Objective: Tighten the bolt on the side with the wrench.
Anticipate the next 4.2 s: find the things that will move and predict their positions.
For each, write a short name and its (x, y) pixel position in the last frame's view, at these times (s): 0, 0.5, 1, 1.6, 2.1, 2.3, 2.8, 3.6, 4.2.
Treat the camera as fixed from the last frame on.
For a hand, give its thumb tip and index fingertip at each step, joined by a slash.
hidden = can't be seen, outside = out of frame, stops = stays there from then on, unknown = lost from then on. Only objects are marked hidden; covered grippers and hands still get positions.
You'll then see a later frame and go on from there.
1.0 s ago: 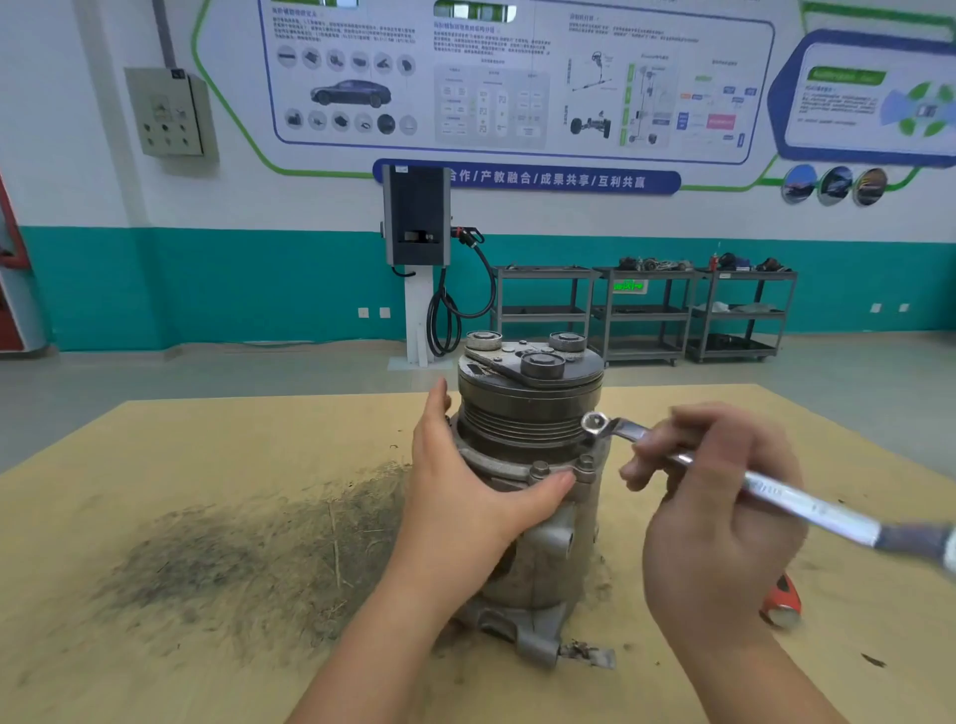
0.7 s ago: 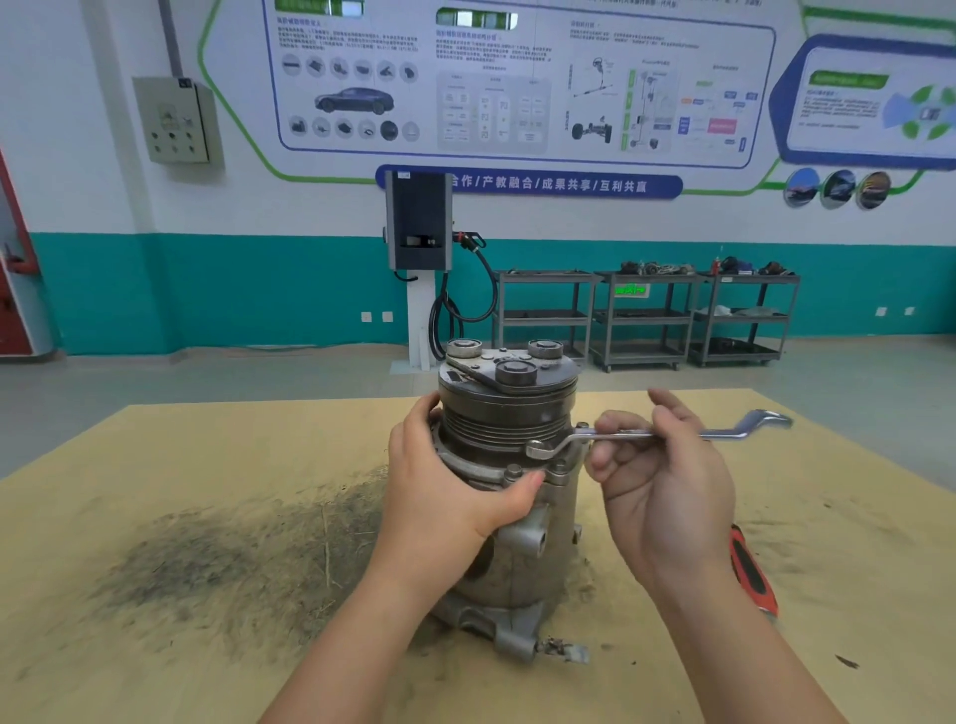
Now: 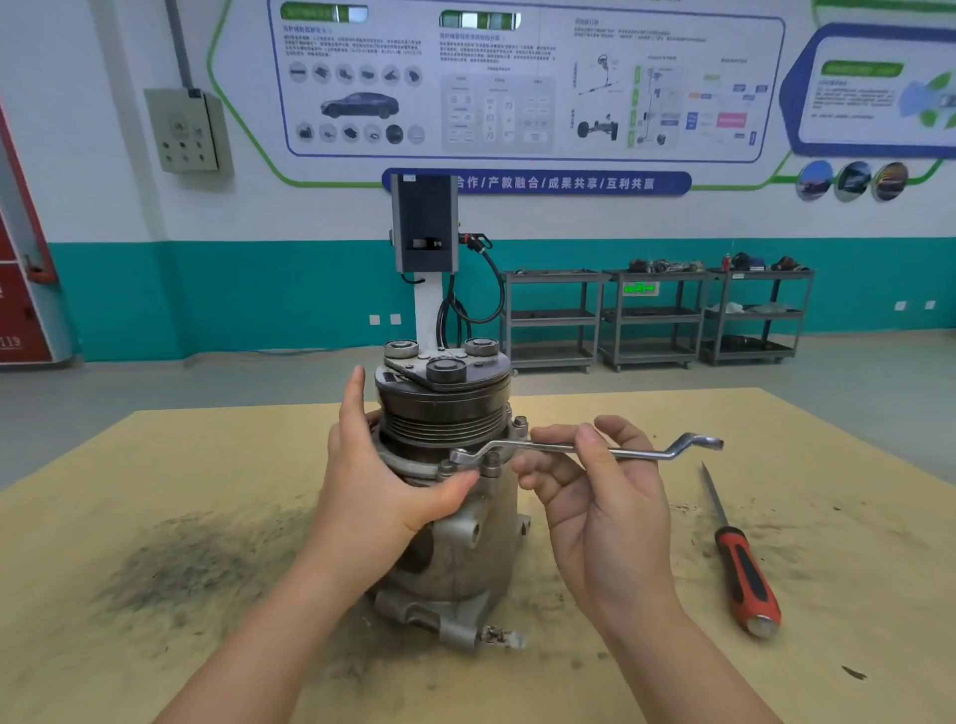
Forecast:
silver offset ring wrench: (586, 449) (583, 427) (579, 449) (564, 445) (535, 485) (447, 568) (516, 441) (528, 427) (501, 524)
metal compressor with pulley: (445, 490) (418, 485) stops
left hand: (482, 482)/(370, 361) (426, 493)/(345, 373) (332, 416)/(364, 413) (339, 422)/(359, 418) (409, 514)/(368, 401) (410, 515)/(369, 403) (408, 514)/(368, 406) (417, 509)/(371, 409) (422, 506)/(371, 411)
right hand: (580, 428)/(588, 417) (573, 417)/(577, 405) (555, 434)/(562, 442) (556, 439)/(544, 436) (506, 455)/(493, 469) (407, 530)/(402, 530) (488, 403)/(471, 398) (532, 401)/(515, 411) (474, 486)/(456, 482)

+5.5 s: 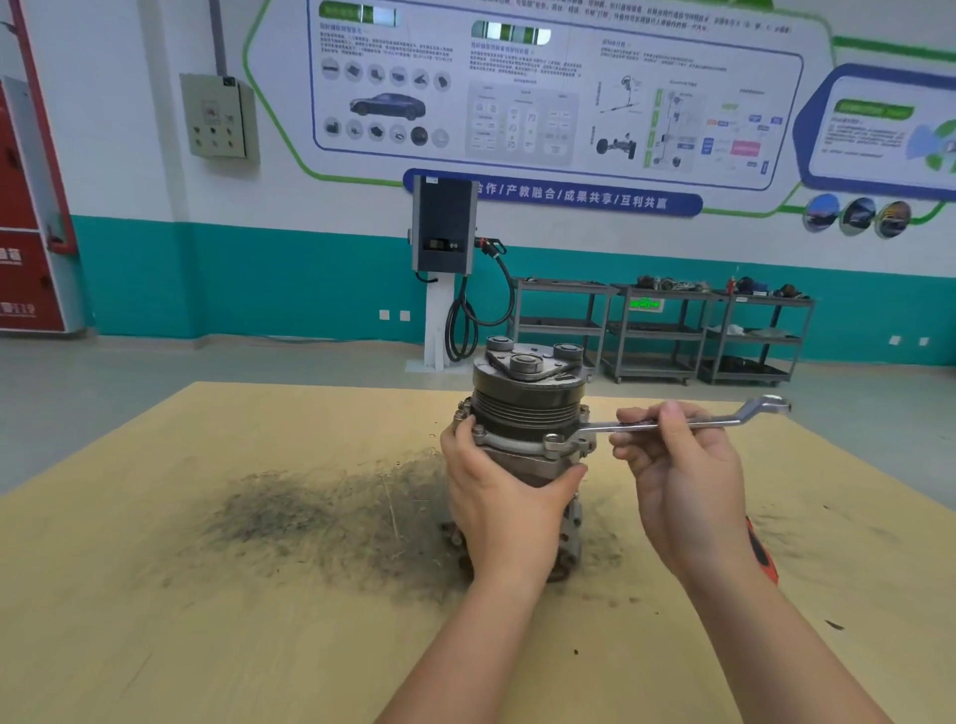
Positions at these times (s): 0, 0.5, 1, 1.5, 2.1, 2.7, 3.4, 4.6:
silver offset ring wrench: (665, 425) (712, 426) (645, 444) (637, 425) (666, 445) (661, 438) (683, 449) (687, 495)
metal compressor with pulley: (521, 460) (522, 463) (514, 466) (511, 463) (511, 462) (508, 466) (525, 467) (510, 476)
left hand: (591, 469)/(482, 406) (539, 455)/(469, 355) (551, 482)/(466, 377) (556, 468)/(446, 387) (566, 480)/(443, 387) (527, 466)/(462, 391) (600, 467)/(474, 405) (571, 470)/(432, 408)
right hand: (668, 402)/(646, 413) (720, 405)/(692, 406) (640, 427)/(619, 429) (641, 407)/(628, 416) (669, 427)/(651, 431) (659, 412)/(642, 420) (682, 421)/(662, 428) (653, 459)/(639, 465)

